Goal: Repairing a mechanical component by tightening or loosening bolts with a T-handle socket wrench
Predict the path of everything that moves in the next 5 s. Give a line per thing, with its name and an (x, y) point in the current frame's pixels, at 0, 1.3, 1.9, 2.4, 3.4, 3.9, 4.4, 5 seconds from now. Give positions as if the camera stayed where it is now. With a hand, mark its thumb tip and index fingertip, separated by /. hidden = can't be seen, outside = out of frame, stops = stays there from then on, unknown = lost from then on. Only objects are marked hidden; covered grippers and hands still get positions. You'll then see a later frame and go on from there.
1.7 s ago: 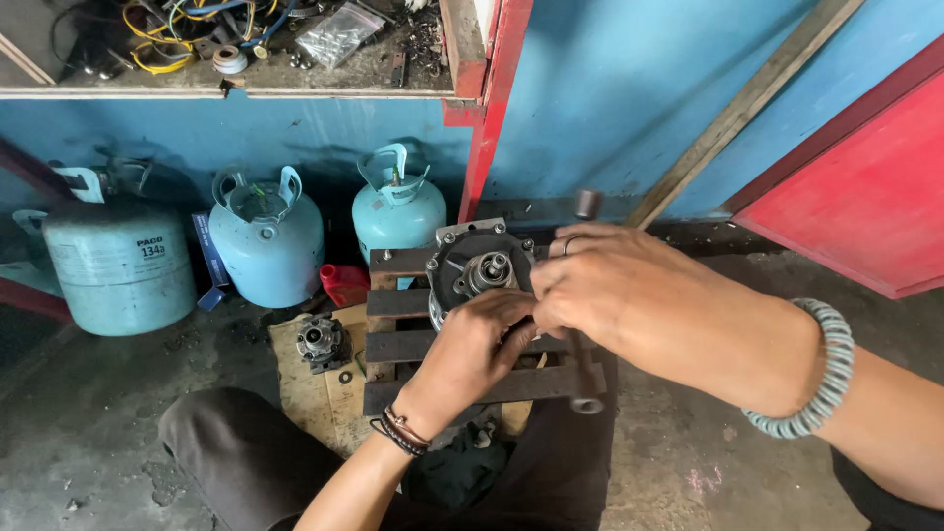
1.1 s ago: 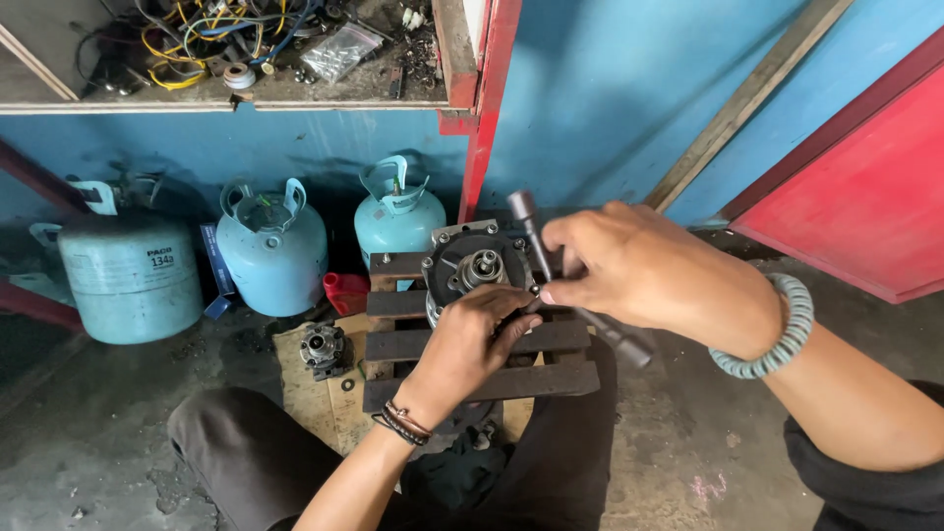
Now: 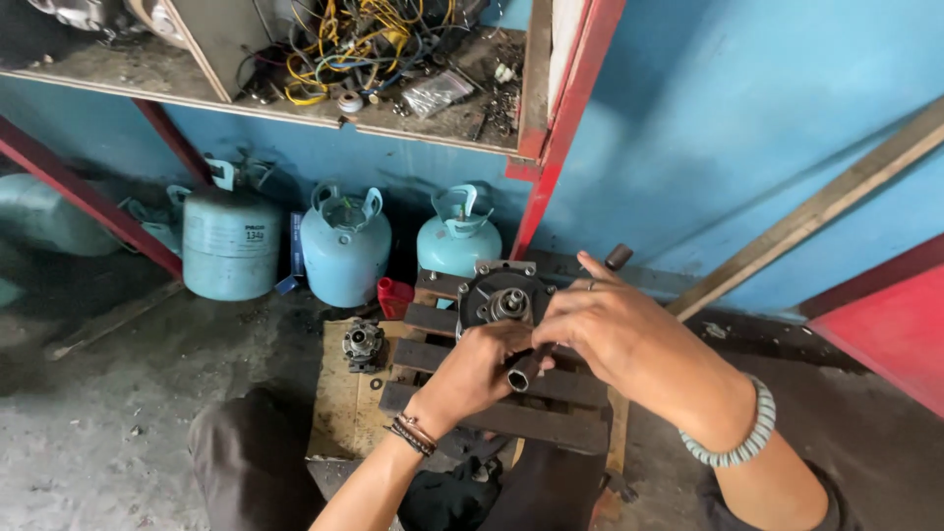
three-way metal socket wrench: (558, 324) (566, 336) (565, 337) (569, 331) (583, 323) (575, 339) (572, 336) (557, 325)
left hand: (543, 369)/(544, 352) (534, 364)/(549, 343) (525, 377)/(550, 348) (541, 371)/(549, 354) (551, 364)/(544, 360) (553, 367)/(551, 353) (550, 370)/(547, 356) (528, 368)/(539, 353)
right hand: (570, 348)/(536, 344) (575, 359)/(542, 341) (569, 360)/(539, 350) (524, 323)/(583, 316) (571, 311)/(623, 320) (561, 343)/(585, 336) (586, 334)/(556, 327) (558, 320)/(586, 289)

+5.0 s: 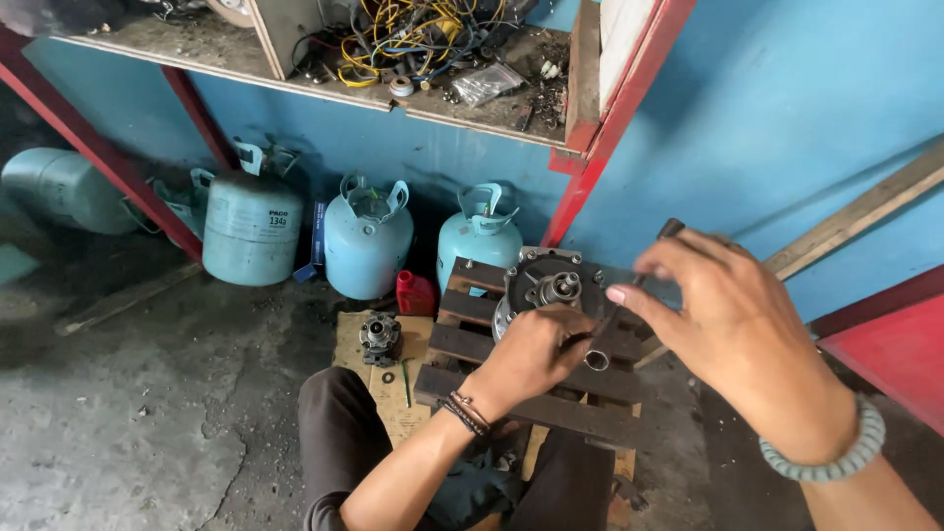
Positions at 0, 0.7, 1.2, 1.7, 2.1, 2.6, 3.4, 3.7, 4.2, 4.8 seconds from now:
three-way metal socket wrench: (617, 302) (620, 320) (633, 301) (633, 312) (629, 300) (630, 315) (624, 315) (631, 315) stops
left hand: (579, 349)/(590, 335) (604, 354)/(602, 340) (579, 359)/(592, 333) (608, 352)/(608, 337) (603, 350)/(600, 336) (598, 355)/(602, 336) (598, 354)/(606, 335) (601, 350)/(611, 337) (602, 352)/(607, 337) (605, 348)/(604, 333)
right hand: (620, 296)/(646, 269) (644, 334)/(620, 326) (617, 302)/(673, 331) (638, 317)/(621, 307) (623, 288)/(656, 281) (632, 327)/(608, 324) (624, 323)/(618, 293) (634, 327)/(614, 333) (612, 307)/(642, 297) (634, 311)/(599, 312)

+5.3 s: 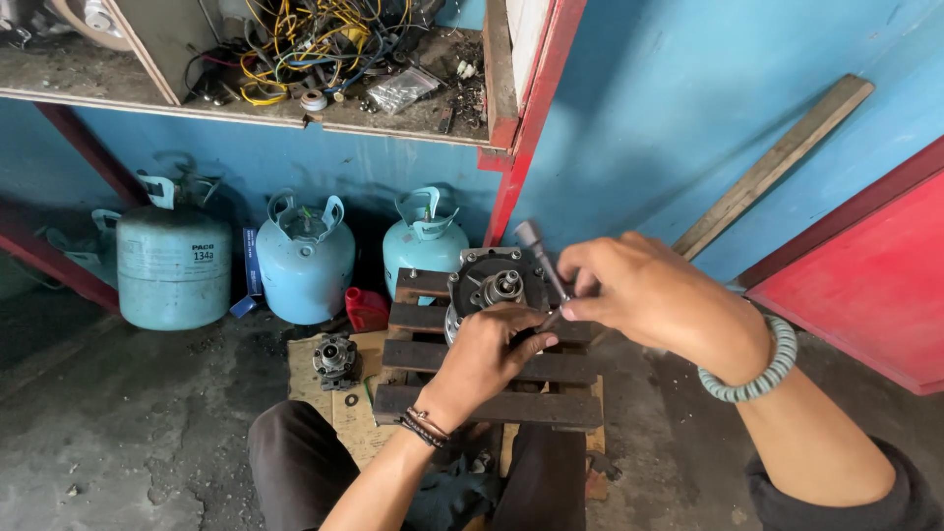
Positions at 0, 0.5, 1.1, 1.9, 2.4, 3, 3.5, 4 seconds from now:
right hand: (567, 307)/(557, 273) (581, 308)/(556, 315) (577, 313)/(559, 300) (550, 326)/(581, 305) (579, 298)/(566, 328) (574, 319)/(553, 294) (548, 276)/(592, 248) (576, 308)/(555, 318)

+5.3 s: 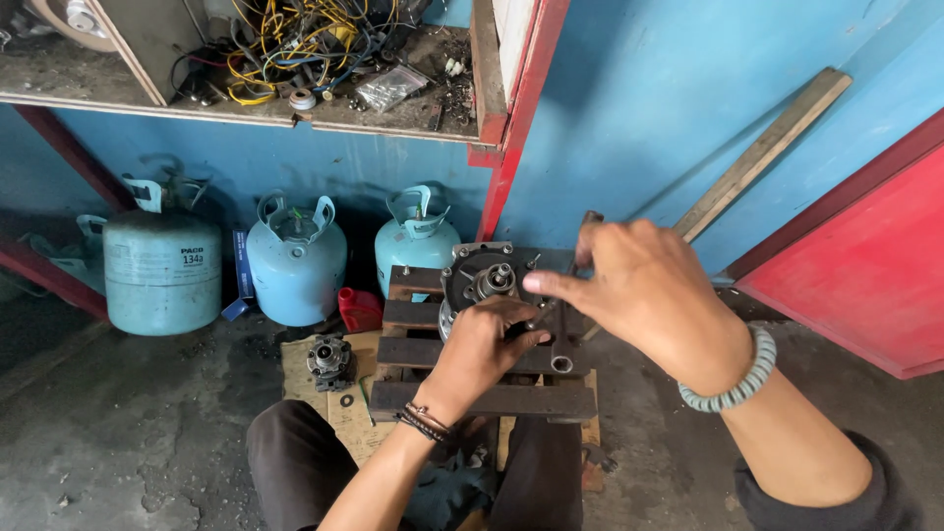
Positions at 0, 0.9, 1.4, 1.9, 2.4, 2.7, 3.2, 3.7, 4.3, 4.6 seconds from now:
three-way metal socket wrench: (566, 288) (548, 291) (555, 299) (573, 287) (576, 285) (618, 299) (662, 385) (620, 419) (614, 434) (612, 439)
left hand: (540, 339)/(538, 321) (545, 338)/(537, 321) (540, 340)/(538, 328) (538, 344)/(542, 317) (538, 334)/(542, 305) (516, 341)/(514, 316) (356, 291)/(366, 309) (372, 277)/(386, 264) (387, 263)/(389, 257) (388, 270)/(390, 262)
right hand: (535, 283)/(582, 274) (566, 292)/(543, 309) (530, 307)/(555, 299) (550, 292)/(575, 302) (552, 277)/(577, 290) (595, 307)/(595, 294) (642, 384)/(636, 371) (607, 413)/(598, 405) (601, 427)/(591, 420) (603, 428)/(591, 422)

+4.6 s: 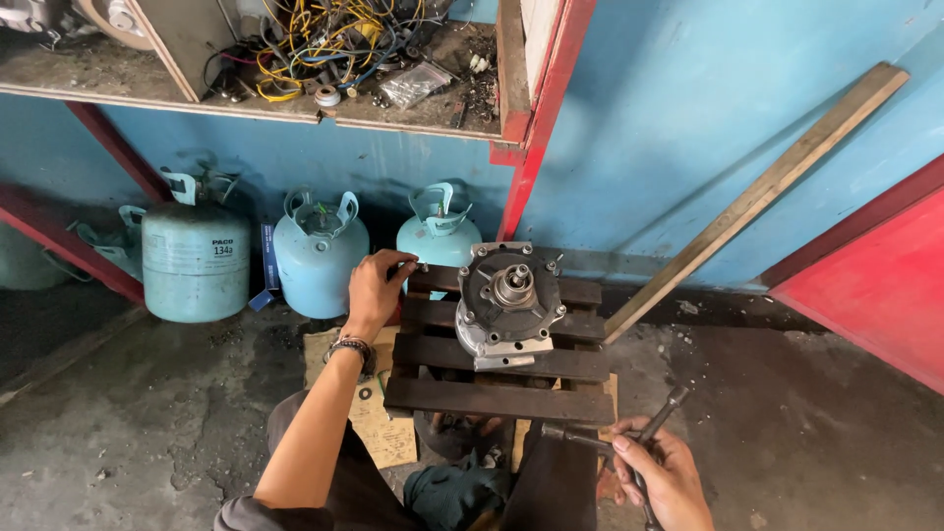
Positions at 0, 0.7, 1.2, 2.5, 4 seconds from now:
three-way metal socket wrench: (631, 450) (630, 450) (584, 298) (475, 275) (473, 279)
left hand: (410, 267)/(413, 260) (410, 274)/(409, 256) (422, 298)/(423, 274) (460, 321)/(474, 300) (493, 330)/(475, 300)
right hand: (622, 438)/(610, 431) (611, 442)/(601, 435) (560, 299)/(560, 301) (471, 279)/(490, 281) (470, 286)/(478, 285)

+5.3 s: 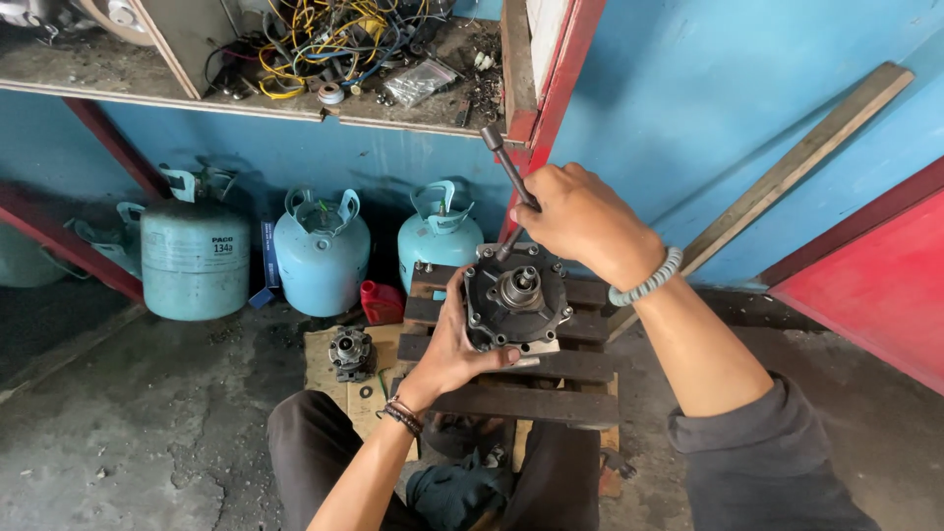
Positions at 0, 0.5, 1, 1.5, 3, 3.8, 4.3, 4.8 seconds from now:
three-way metal socket wrench: (531, 207) (496, 203) (496, 194) (495, 208) (498, 198) (505, 191) (505, 196) (495, 196)
left hand: (523, 360)/(478, 262) (519, 362)/(471, 264) (546, 302)/(492, 221) (536, 306)/(496, 246) (484, 250)/(495, 239) (485, 251)/(491, 245) (481, 247)/(492, 242) (483, 245)/(493, 234)
right hand: (515, 207)/(541, 218) (488, 220)/(501, 206) (489, 214)/(509, 208) (481, 222)/(507, 214) (499, 218)/(499, 193) (482, 211)/(519, 196) (513, 208)/(495, 234) (493, 219)/(494, 184)

